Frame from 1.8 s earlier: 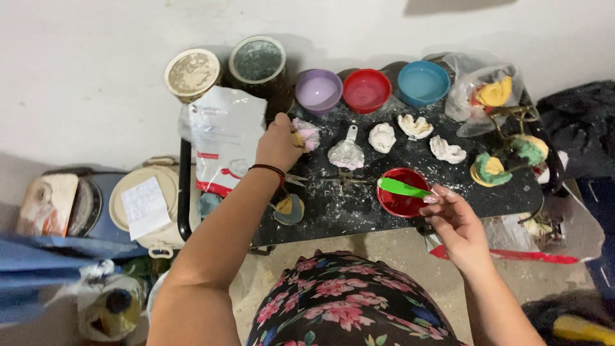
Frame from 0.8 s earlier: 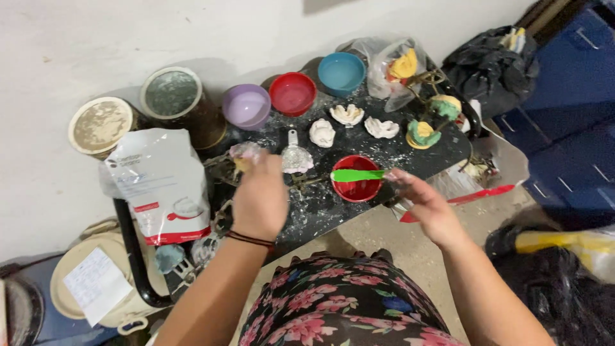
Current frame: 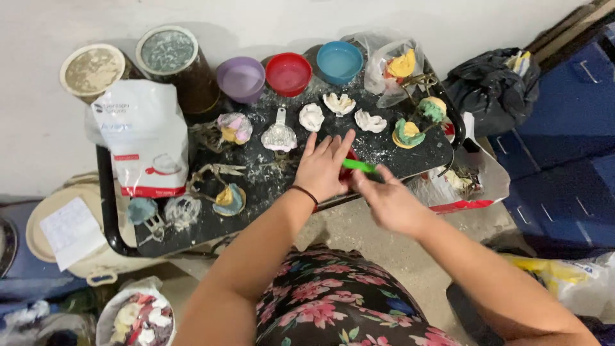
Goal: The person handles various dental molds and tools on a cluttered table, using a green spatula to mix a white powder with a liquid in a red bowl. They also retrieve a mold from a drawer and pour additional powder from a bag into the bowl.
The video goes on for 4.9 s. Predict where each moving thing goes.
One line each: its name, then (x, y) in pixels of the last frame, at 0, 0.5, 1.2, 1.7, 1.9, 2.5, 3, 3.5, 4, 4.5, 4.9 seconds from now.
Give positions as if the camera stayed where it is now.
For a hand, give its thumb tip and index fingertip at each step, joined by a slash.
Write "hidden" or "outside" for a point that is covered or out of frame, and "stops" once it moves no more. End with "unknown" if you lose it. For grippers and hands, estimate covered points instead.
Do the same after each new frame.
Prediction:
right hand: (376, 205)/(361, 171) (381, 196)/(369, 172) (387, 201)/(369, 176) (381, 212)/(367, 194) (382, 209)/(374, 200) (379, 205)/(361, 182) (379, 219)/(354, 185) (365, 214)/(352, 173) (383, 201)/(377, 152) (365, 230)/(368, 223) (373, 228)/(375, 219)

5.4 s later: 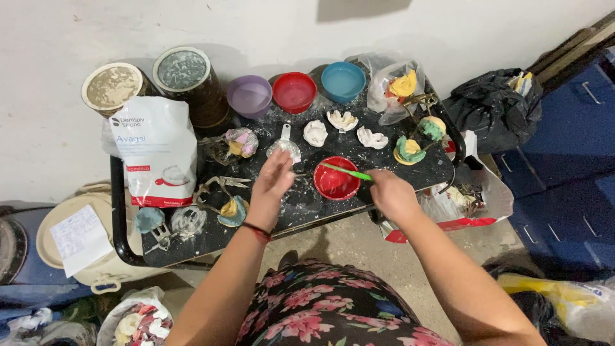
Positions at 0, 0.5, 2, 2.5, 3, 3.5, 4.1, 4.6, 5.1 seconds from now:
green spatula: (349, 172) (353, 185) (371, 196) (375, 180) (368, 178) (366, 176) (380, 176) (372, 159) (413, 183)
red mixing bowl: (336, 179) (336, 179) (336, 179) (336, 179) (336, 179) (336, 179) (336, 179) (348, 163) (449, 179)
left hand: (298, 174)/(280, 148) (352, 209)/(338, 149) (356, 195)/(353, 146) (359, 203)/(365, 170) (326, 193)/(336, 160) (338, 188)/(361, 168) (328, 199)/(329, 195) (322, 202)/(306, 167) (349, 172)/(366, 164)
right hand: (371, 189)/(366, 177) (371, 207)/(364, 189) (388, 205)/(387, 218) (388, 209)/(379, 204) (380, 200)/(375, 191) (372, 201)/(378, 190) (389, 205)/(379, 199) (370, 173)/(363, 172) (404, 209)/(404, 199)

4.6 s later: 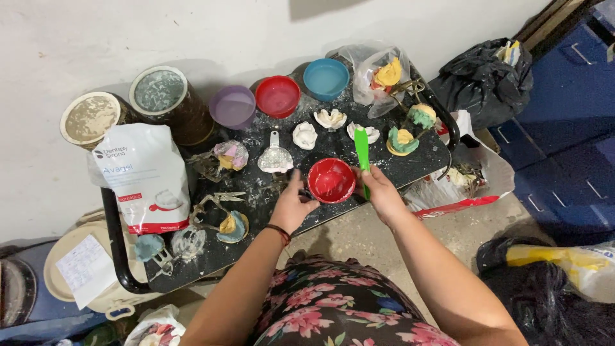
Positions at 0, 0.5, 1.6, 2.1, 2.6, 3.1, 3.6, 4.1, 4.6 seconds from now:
green spatula: (363, 159) (401, 180) (557, 198) (554, 151) (582, 132) (593, 118) outside (563, 134) outside
red mixing bowl: (332, 181) (429, 199) outside outside outside outside outside outside outside
left hand: (319, 205)/(299, 172) (342, 174)/(358, 164) (556, 180)/(554, 165) (558, 110)/(569, 117) (600, 103)/(596, 94) outside/(601, 81) outside/(605, 84) outside (599, 73)/(596, 75)
right hand: (364, 171)/(357, 170) (402, 204)/(401, 194) (599, 218)/(586, 209) (590, 176)/(575, 158) outside/(604, 142) outside outside (574, 158)/(559, 147) outside

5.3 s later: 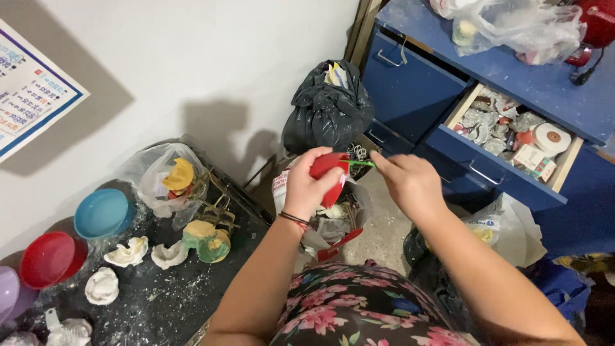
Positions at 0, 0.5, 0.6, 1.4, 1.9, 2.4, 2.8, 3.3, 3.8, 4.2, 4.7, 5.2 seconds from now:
green spatula: (360, 163) (350, 179) (360, 167) (333, 182) (343, 168) (344, 203) (363, 169) (354, 186) (366, 173) (351, 187) (353, 190) (273, 264)
red mixing bowl: (331, 177) (315, 164) (319, 169) (332, 180) (337, 183) (329, 184) (342, 186) (340, 188) (336, 187) (313, 167) (287, 221) (234, 316)
left hand: (343, 171)/(333, 150) (318, 155)/(314, 139) (312, 149)/(321, 140) (309, 137)/(332, 158) (338, 149)/(343, 162) (341, 165)/(337, 167) (343, 151)/(348, 160) (342, 159)/(344, 165) (354, 185)/(346, 166) (330, 171)/(319, 147) (287, 214)/(270, 197) (224, 315)/(205, 300)
right hand: (384, 171)/(375, 163) (368, 184)/(366, 177) (371, 175)/(368, 167) (351, 181)/(346, 178) (353, 166)/(352, 165) (367, 210)/(362, 204) (380, 177)/(376, 168) (374, 186)/(362, 180) (384, 178)/(375, 172) (369, 193)/(366, 189) (367, 200)/(369, 199) (277, 286)/(287, 286)

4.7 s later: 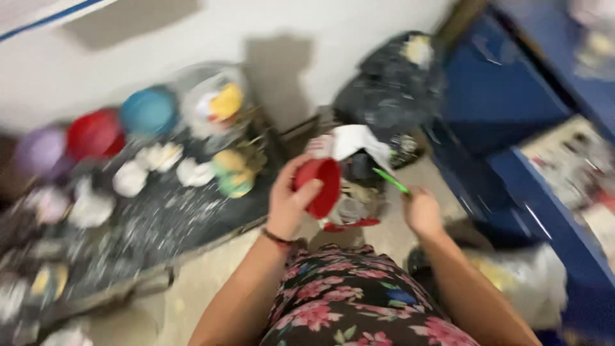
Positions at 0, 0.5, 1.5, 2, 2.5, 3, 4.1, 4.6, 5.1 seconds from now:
green spatula: (391, 181) (290, 219) (215, 202) (180, 220) (184, 236) stops
red mixing bowl: (318, 186) (241, 251) (136, 241) stops
blue and yellow dental cast on metal frame: (48, 283) (48, 283) (48, 283) (48, 283) (48, 283) (56, 279) outside (20, 337) outside
left hand: (321, 179)/(310, 156) (229, 249)/(217, 228) (132, 267)/(125, 249) (58, 277)/(79, 296) (75, 293)/(69, 281) outside outside outside outside
right hand: (401, 196)/(404, 195) (284, 242)/(293, 246) (213, 220)/(222, 201) (185, 218)/(195, 222) (36, 312)/(7, 316) (36, 267)/(57, 243) outside (6, 288)/(18, 276) outside

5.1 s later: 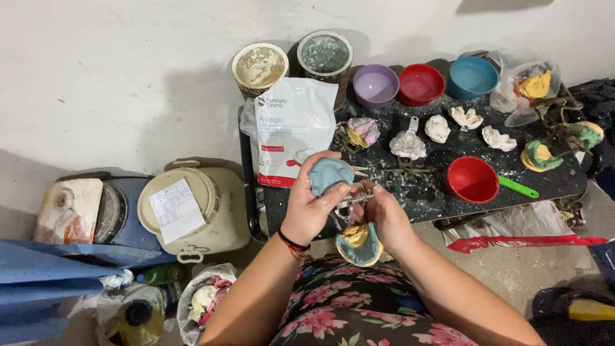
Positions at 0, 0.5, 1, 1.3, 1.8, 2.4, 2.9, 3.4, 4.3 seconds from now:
blue and yellow dental cast on metal frame: (358, 241) (364, 243) (362, 244) (363, 244) (362, 249) (360, 247) (339, 249) (337, 339) outside
blue dental cast on metal frame: (331, 178) (337, 187) (338, 197) (335, 185) (336, 190) (337, 203) (304, 230) (321, 328) outside
left hand: (349, 189)/(340, 157) (354, 203)/(352, 169) (357, 216)/(360, 183) (354, 201)/(352, 169) (347, 193)/(339, 167) (348, 200)/(345, 179) (325, 249)/(304, 196) (361, 340)/(310, 278) outside
right hand: (377, 187)/(350, 192) (369, 173)/(342, 184) (363, 189)/(346, 201) (372, 191)/(355, 191) (377, 190)/(353, 204) (382, 177)/(354, 194) (352, 252)/(337, 218) (337, 292)/(318, 264) (228, 282)/(249, 278)

